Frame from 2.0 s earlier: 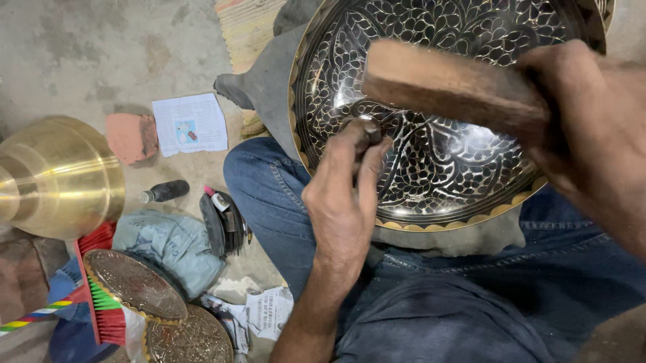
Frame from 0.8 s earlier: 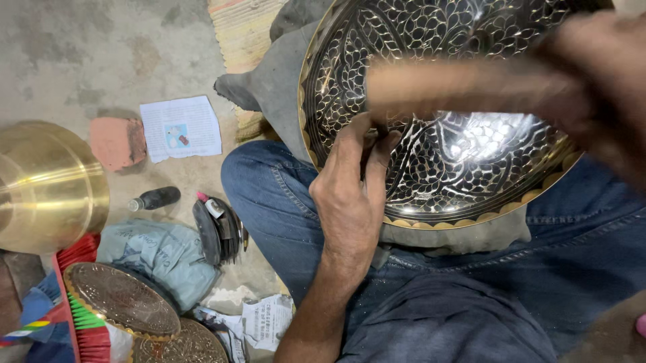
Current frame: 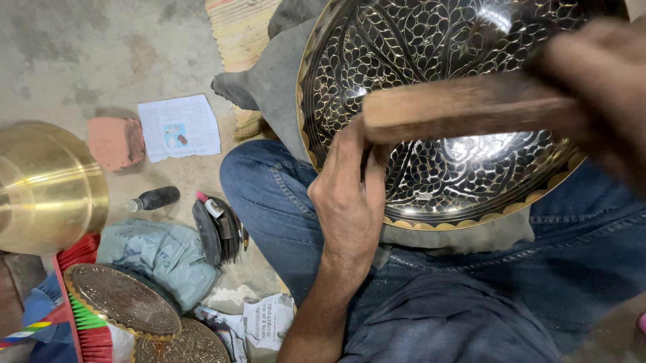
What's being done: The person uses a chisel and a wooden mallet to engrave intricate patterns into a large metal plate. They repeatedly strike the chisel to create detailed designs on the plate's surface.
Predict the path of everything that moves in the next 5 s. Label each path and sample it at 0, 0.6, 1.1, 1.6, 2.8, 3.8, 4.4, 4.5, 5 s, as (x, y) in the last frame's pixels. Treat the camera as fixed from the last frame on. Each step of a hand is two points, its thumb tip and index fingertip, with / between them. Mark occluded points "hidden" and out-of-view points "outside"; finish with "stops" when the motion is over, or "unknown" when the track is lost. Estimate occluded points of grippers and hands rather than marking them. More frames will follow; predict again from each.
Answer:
wooden mallet stick: (482, 107) (510, 41) (483, 84) (487, 114) (522, 70) (533, 56) (605, 76) (489, 125) (485, 107)
left hand: (380, 140)/(363, 111) (386, 142)/(370, 117) (380, 141)/(370, 114) (381, 143)/(369, 114) (388, 142)/(375, 115) (384, 147)/(370, 120) (384, 145)/(376, 116) (382, 150)/(369, 120) (380, 149)/(368, 118)
right hand: (539, 120)/(536, 78) (534, 113)/(532, 69) (534, 135)/(538, 97) (528, 136)/(524, 95) (547, 148)/(546, 108) (537, 147)/(536, 107) (544, 141)/(543, 104) (545, 151)/(543, 114) (542, 155)/(541, 123)

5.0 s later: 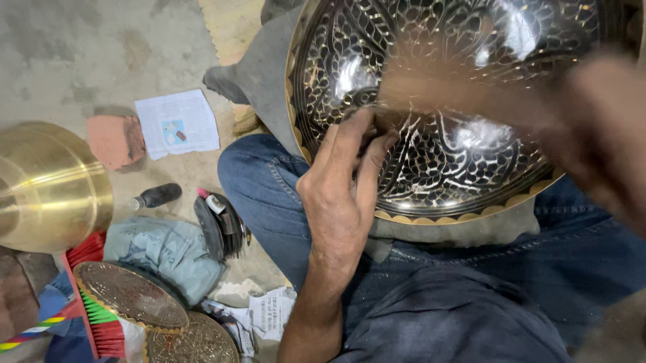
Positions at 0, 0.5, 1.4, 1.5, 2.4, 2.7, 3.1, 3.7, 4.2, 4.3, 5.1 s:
wooden mallet stick: (490, 93) (487, 120) (497, 91) (500, 127) (480, 95) (480, 104) (491, 101) (598, 26) (513, 67) (538, 50) (493, 113)
small metal chisel: (382, 120) (380, 128) (385, 124) (385, 129) (375, 132) (376, 133) (378, 134) (376, 126) (378, 126) (377, 126) (379, 132)
right hand: (549, 141)/(549, 107) (546, 151)/(543, 118) (542, 154)/(535, 108) (546, 157)/(538, 110) (533, 119)/(520, 68) (532, 119)/(522, 84) (542, 119)/(533, 89) (542, 110)/(535, 82) (550, 124)/(544, 99) (550, 124)/(544, 99) (541, 149)/(539, 111)

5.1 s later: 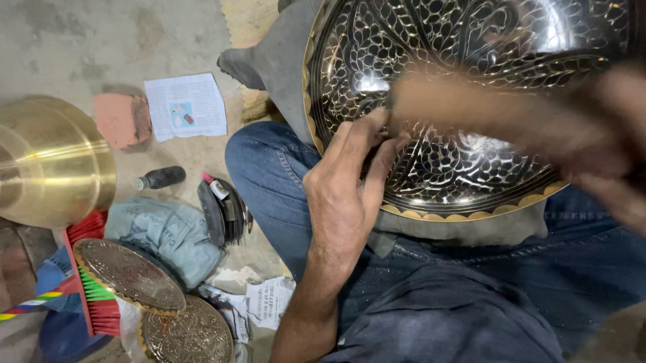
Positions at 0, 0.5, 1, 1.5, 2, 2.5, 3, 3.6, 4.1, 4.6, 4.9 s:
large black engraved metal plate with gold rim: (466, 77) (466, 77) (468, 76) (530, 56) (497, 56) (478, 61) stops
wooden mallet stick: (505, 116) (557, 78) (644, 44) outside outside outside (480, 85) (482, 92) (465, 105) (458, 108) (457, 77)
small metal chisel: (391, 126) (357, 153) (343, 171) (362, 100) (375, 96) (371, 123) (378, 120) (372, 132) (360, 138) (360, 142) (370, 125)
left hand: (391, 142)/(380, 109) (376, 155)/(359, 135) (352, 179)/(337, 157) (372, 113)/(352, 86) (388, 115)/(368, 86) (384, 134)/(367, 109) (392, 134)/(370, 108) (385, 139)/(363, 110) (374, 142)/(359, 110) (379, 141)/(363, 114) (379, 142)/(361, 114)
right hand: (550, 155)/(551, 116) (550, 136)/(560, 109) (598, 60)/(576, 58) (619, 142)/(620, 118) (629, 78)/(617, 83) (598, 58)/(599, 32) (545, 126)/(532, 49) (547, 116)/(533, 84) (515, 119)/(522, 64) (522, 130)/(520, 71) (506, 140)/(502, 65)

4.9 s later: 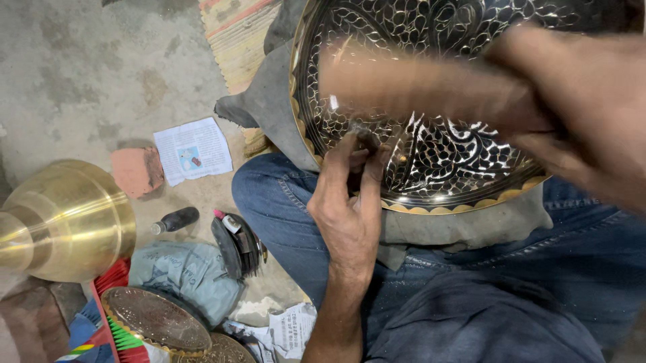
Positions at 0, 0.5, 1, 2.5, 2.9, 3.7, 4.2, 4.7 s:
wooden mallet stick: (439, 86) (446, 78) (451, 105) (465, 129) (478, 127) (479, 115) (473, 139) (495, 71)
small metal chisel: (363, 142) (367, 141) (367, 143) (361, 166) (378, 149) (384, 142) (367, 175) (403, 161)
left hand: (375, 157)/(354, 133) (378, 155)/(357, 134) (378, 159)/(360, 130) (383, 159)/(361, 133) (384, 160)/(365, 130) (387, 159)/(365, 129) (389, 164)/(365, 133) (411, 173)/(391, 146)
right hand: (498, 137)/(480, 68) (514, 135)/(496, 76) (528, 140)/(506, 89) (527, 145)/(504, 101) (527, 158)/(509, 106) (537, 149)/(538, 131) (513, 169)/(492, 114) (528, 75)/(548, 40)

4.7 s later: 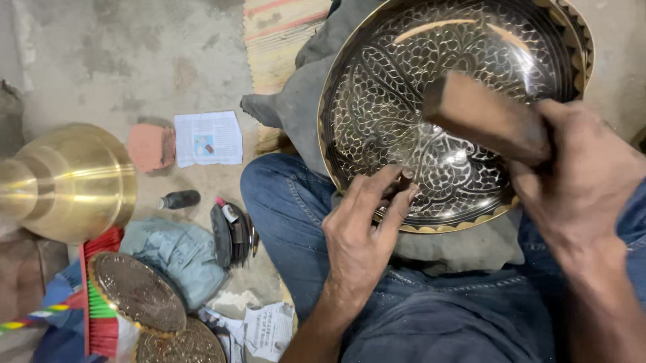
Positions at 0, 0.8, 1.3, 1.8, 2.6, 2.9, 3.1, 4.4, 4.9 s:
large black engraved metal plate with gold rim: (449, 111) (415, 120) stops
wooden mallet stick: (495, 119) (600, 81) (528, 190) (513, 195) (516, 185) (533, 187) (548, 167) (561, 179) (511, 207)
small metal chisel: (402, 182) (408, 176) (427, 184) (433, 186) (438, 185) (436, 185) (437, 185) (442, 190) (440, 192)
left hand: (406, 194)/(393, 166) (417, 196)/(411, 163) (426, 207)/(418, 176) (435, 207)/(428, 179) (435, 207)/(431, 178) (432, 207)/(429, 176) (434, 208)/(432, 177) (437, 211)/(436, 179) (437, 209)/(439, 180)
right hand: (522, 128)/(542, 101) (533, 124)/(572, 100) (528, 233)/(542, 179) (533, 243)/(538, 195) (542, 237)/(551, 194) (544, 242)/(561, 216) (540, 225)/(555, 201) (538, 239)/(577, 221) (544, 257)/(563, 224)

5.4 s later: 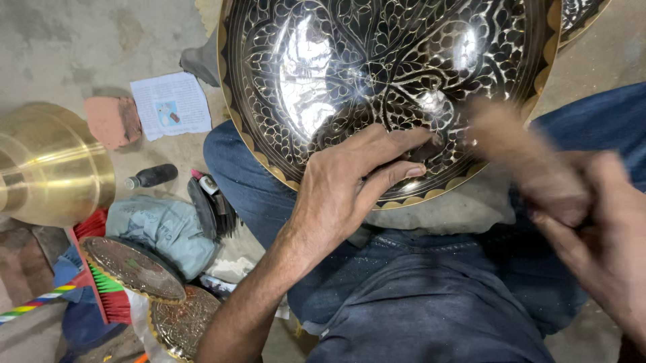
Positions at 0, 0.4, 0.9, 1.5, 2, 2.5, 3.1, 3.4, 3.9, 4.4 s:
large black engraved metal plate with gold rim: (388, 61) (388, 61) (388, 61) (446, 127) (398, 41) stops
wooden mallet stick: (530, 163) (516, 167) (494, 281) (494, 281) (494, 281) (494, 281) (477, 275) (517, 170) (496, 109) (502, 113)
small metal chisel: (428, 148) (429, 144) (193, 178) (234, 144) (261, 121) (330, 149) (383, 129) (389, 127) (394, 123) (397, 122)
left hand: (414, 175)/(421, 140) (413, 175)/(423, 138) (215, 160)/(205, 149) (235, 133)/(212, 112) (276, 102)/(274, 112) (334, 157)/(334, 133) (398, 143)/(377, 113) (404, 143)/(382, 112) (403, 141)/(385, 102) (405, 144)/(388, 107)
right hand: (543, 211)/(563, 168) (533, 213)/(554, 167) (549, 244)/(548, 197) (597, 83)/(625, 54) (516, 81)/(535, 48) (486, 222)/(502, 201) (493, 293)/(488, 246) (522, 221)/(539, 170) (559, 140)/(548, 67) (553, 153)/(554, 104)

